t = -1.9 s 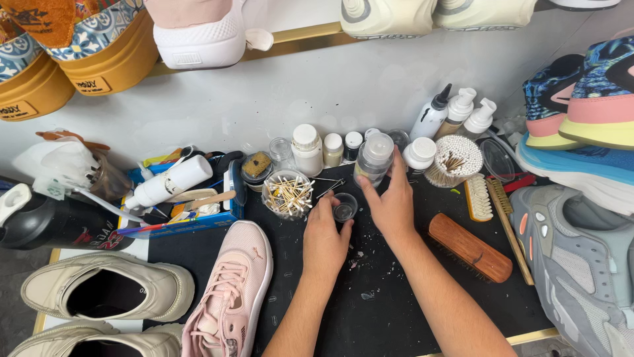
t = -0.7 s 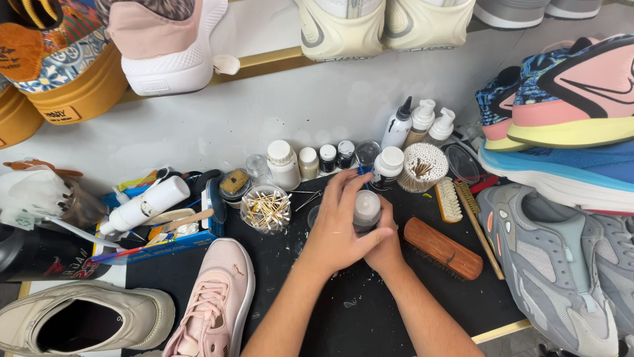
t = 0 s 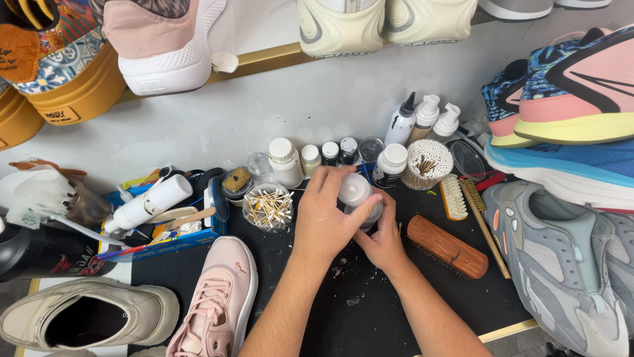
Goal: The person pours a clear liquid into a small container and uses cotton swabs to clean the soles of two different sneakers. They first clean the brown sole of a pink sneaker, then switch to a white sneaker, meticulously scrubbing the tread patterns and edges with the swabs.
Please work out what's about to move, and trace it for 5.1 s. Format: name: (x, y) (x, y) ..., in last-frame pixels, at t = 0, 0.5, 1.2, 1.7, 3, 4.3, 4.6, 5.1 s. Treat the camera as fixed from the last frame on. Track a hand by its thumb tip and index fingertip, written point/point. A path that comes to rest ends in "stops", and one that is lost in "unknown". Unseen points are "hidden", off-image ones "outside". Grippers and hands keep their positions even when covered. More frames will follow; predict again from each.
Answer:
clear pump cap with dip tube: (355, 190) (294, 259) (311, 248) stops
left hand: (378, 199)/(353, 168) (314, 263)/(283, 245) (337, 241)/(303, 221) (336, 234)/(307, 216) stops
right hand: (347, 228)/(375, 188) (350, 227)/(369, 187) (351, 223)/(358, 178) (352, 223)/(358, 187) (354, 224)/(350, 190) (361, 224)/(348, 194) (361, 223)/(348, 194) (357, 222)/(354, 189)

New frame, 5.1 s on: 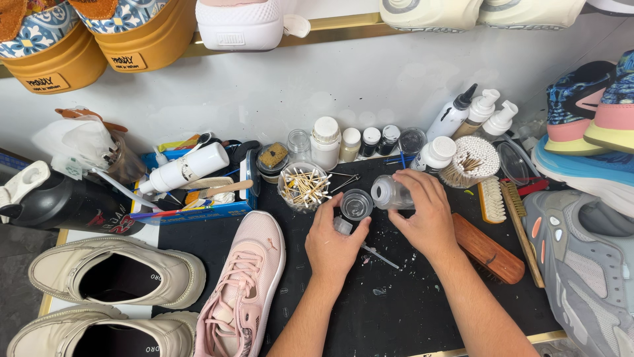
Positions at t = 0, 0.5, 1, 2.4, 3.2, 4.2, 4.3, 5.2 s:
clear plastic bottle: (394, 193) (400, 187) (403, 186) (401, 201) (393, 162) (367, 169) (366, 167) (379, 164)
clear pump cap with dip tube: (342, 226) (342, 229) (329, 238) (402, 179) (408, 145) (376, 152) (375, 149) (390, 146)
small metal clipper tool: (344, 180) (344, 180) (344, 180) hidden hidden (223, 173) (163, 182) (131, 204)
left hand: (368, 221)/(341, 196) (365, 225)/(331, 198) (338, 228)/(326, 217) (407, 177)/(406, 158) (366, 180)/(362, 177) (230, 173)/(215, 166) (177, 170)/(161, 169) (146, 197)/(124, 193)
right hand: (392, 211)/(396, 177) (385, 201)/(418, 170) (392, 199)/(426, 164) (383, 209)/(415, 175) (384, 172)/(420, 140) (357, 180)/(387, 146) (356, 178)/(384, 145) (344, 230)/(364, 192)

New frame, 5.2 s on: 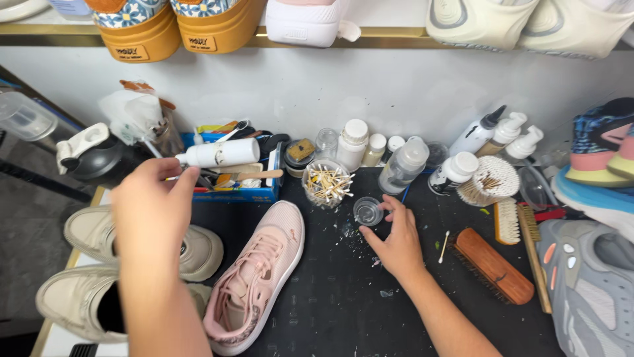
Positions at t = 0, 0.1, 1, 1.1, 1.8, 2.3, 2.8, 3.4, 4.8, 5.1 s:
small clear plastic cup: (368, 211) (368, 211) (368, 211) (368, 211) (368, 211) (381, 211) (380, 197) stops
small metal clipper tool: (176, 178) (186, 191) hidden hidden hidden hidden hidden hidden hidden hidden
left hand: (191, 173)/(170, 167) (192, 226)/(189, 210) (272, 291)/(275, 283) (275, 279)/(276, 270) (347, 281)/(340, 269) (380, 227)/(361, 216) (376, 215)/(366, 214) (381, 220)/(371, 223) stops
right hand: (363, 230)/(386, 196) (361, 229)/(382, 195) (368, 232)/(394, 199) (369, 233)/(395, 200) (376, 237)/(398, 201) (504, 188)/(511, 168) (489, 184)/(498, 167) (483, 191)/(494, 173) (495, 184)/(495, 176) (509, 176)/(509, 169)

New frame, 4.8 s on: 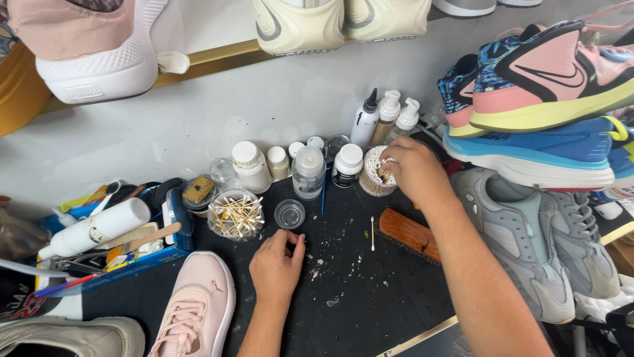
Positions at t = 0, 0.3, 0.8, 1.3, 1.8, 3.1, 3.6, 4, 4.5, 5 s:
pink sneaker with brown sole: (196, 310) (196, 310) (196, 310) (196, 310) (196, 310) (196, 310) (196, 310) (196, 310) (196, 310) (200, 334)
bunch of cotton swabs: (388, 166) (391, 159) (404, 156) (396, 174) (335, 213) (340, 209) stops
single cotton swab: (372, 233) (372, 233) (372, 233) (372, 233) (372, 233) (363, 249) (372, 233) (324, 217) (223, 225) hidden
left hand: (303, 236)/(291, 245) (302, 236)/(290, 245) (301, 237)/(290, 246) (300, 237)/(290, 246) (307, 244)/(296, 251) (340, 227)/(334, 200) (344, 222)/(337, 193) (341, 248)/(328, 218) outside outside/(160, 342)
right hand: (386, 166)/(383, 158) (392, 156)/(390, 149) (406, 154)/(410, 147) (408, 174)/(411, 165) (340, 207)/(343, 201) (375, 249)/(366, 243) (385, 233)/(374, 228) (333, 225)/(330, 217) (224, 232)/(217, 223) (255, 286)/(246, 273)

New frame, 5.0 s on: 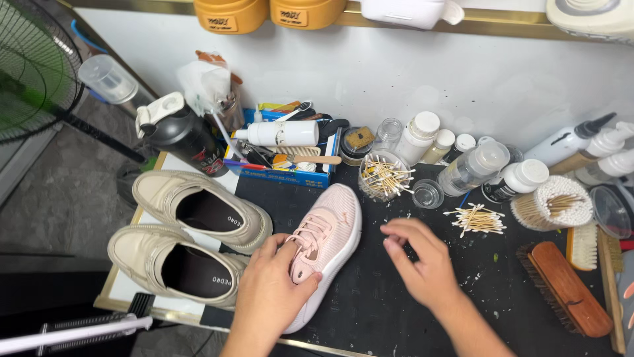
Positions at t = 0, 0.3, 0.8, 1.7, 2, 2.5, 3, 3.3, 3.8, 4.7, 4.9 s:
pink sneaker with brown sole: (312, 253) (356, 270) (348, 276) (338, 271) (340, 273) (339, 285) (358, 291) (361, 285) (360, 272) (344, 263) (345, 264)
single cotton swab: hidden hidden hidden hidden hidden hidden hidden hidden (480, 233) (444, 203) (439, 201)
left hand: (317, 276)/(299, 240) (346, 296)/(339, 269) (353, 282)/(338, 223) (303, 254)/(344, 230) (301, 249)/(346, 230) (345, 246)/(373, 232) (404, 291)/(417, 244) (402, 306)/(424, 273) (403, 290)/(413, 248) (384, 273)/(400, 242) (383, 272)/(399, 242)
right hand: (389, 244)/(386, 229) (387, 300)/(390, 244) (374, 297)/(384, 227) (372, 302)/(368, 242) (372, 305)/(370, 248) (479, 246)/(483, 239) (477, 240)/(477, 231) (483, 240)/(481, 224) (486, 241)/(483, 231) (444, 206)/(449, 193) (437, 203)/(441, 191)

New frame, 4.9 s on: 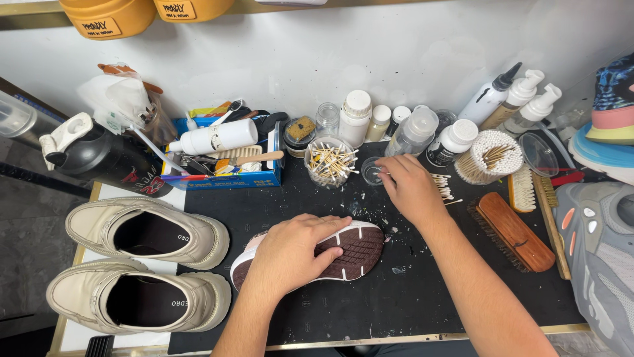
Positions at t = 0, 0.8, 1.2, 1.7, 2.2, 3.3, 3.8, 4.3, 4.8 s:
single cotton swab: (380, 173) (373, 214) (366, 222) (368, 214) (367, 224) (338, 224) (332, 228) (338, 222) (369, 212)
left hand: (338, 254)/(347, 222) (343, 257)/(345, 219) (343, 255)/(345, 218) (344, 255)/(345, 217) (343, 254)/(345, 218) (340, 259)/(333, 223) (340, 256)/(334, 225) (342, 256)/(336, 225) (343, 255)/(336, 214)
right hand: (379, 175)/(380, 163) (370, 219)/(373, 208) (364, 226)/(367, 217) (365, 218)/(368, 210) (365, 226)/(368, 218) (335, 227)/(339, 219) (331, 231)/(334, 223) (335, 224)/(339, 217) (361, 215)/(367, 210)

